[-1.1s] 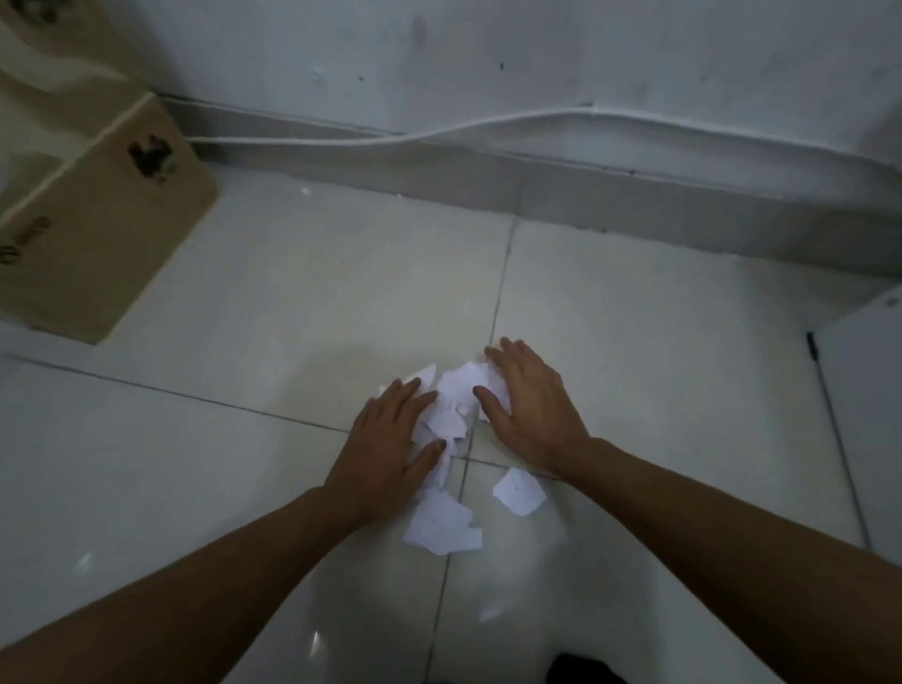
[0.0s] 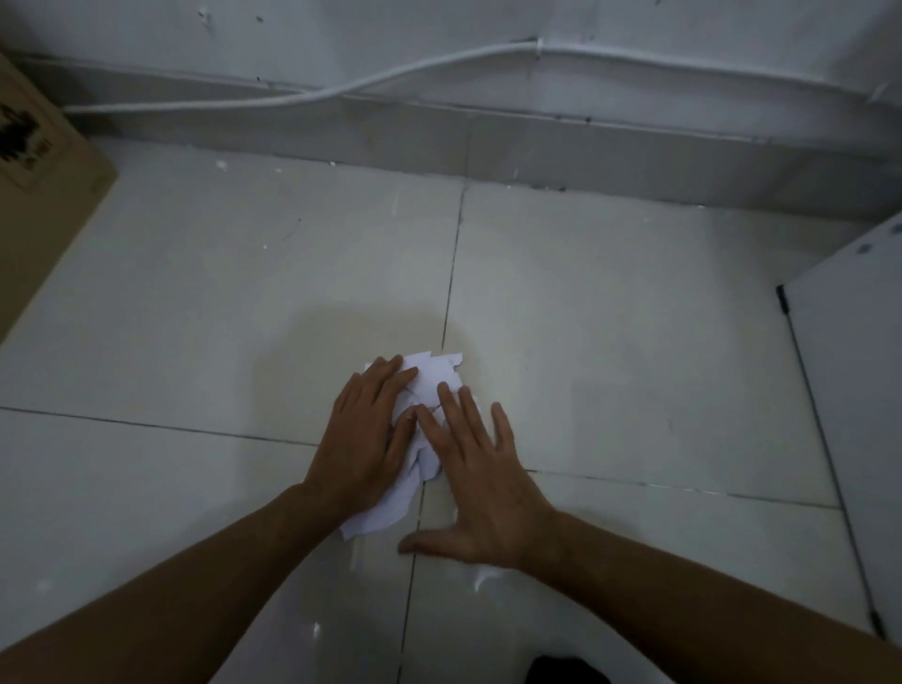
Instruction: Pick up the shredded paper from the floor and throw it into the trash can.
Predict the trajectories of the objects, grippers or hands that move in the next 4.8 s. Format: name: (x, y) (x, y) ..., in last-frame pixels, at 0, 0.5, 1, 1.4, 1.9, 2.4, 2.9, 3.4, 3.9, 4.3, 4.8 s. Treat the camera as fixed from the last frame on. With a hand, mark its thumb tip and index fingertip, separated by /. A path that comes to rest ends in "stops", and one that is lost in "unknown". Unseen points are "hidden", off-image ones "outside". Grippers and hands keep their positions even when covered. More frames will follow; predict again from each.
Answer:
pile of torn white paper: (416, 430) (437, 410) (426, 411) (408, 417) (412, 433) (339, 321) outside hidden hidden hidden hidden
left hand: (419, 407)/(408, 376) (433, 483)/(418, 386) (433, 439)/(430, 391) (393, 426)/(388, 386) (402, 422)/(397, 401) (293, 311)/(308, 306) outside unknown
right hand: (399, 536)/(424, 405) (462, 511)/(481, 397) (417, 479)/(430, 355) (405, 427)/(413, 381) (424, 406)/(422, 404) (337, 253)/(349, 281) outside unknown

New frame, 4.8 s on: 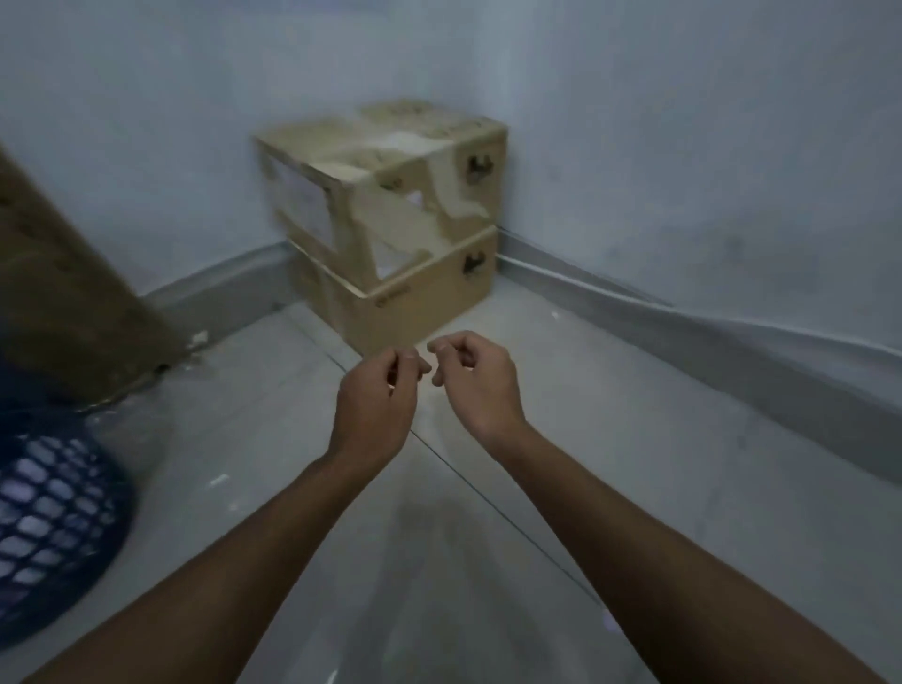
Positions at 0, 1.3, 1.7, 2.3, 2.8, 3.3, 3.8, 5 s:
small bunch of white paper scraps: hidden (532, 621) (411, 661) (390, 644) (437, 598) (482, 556) (411, 551) outside
left hand: (409, 353)/(429, 373) (497, 575)/(512, 580) (369, 617)/(388, 625) (257, 636)/(286, 622) (353, 598)/(374, 579) (437, 596)/(434, 586) (410, 537)/(403, 518) outside
right hand: (440, 344)/(428, 353) (516, 631)/(529, 560) outside/(400, 601) outside/(301, 665) (422, 607)/(389, 610) (485, 548)/(469, 530) (404, 502)/(386, 517) outside

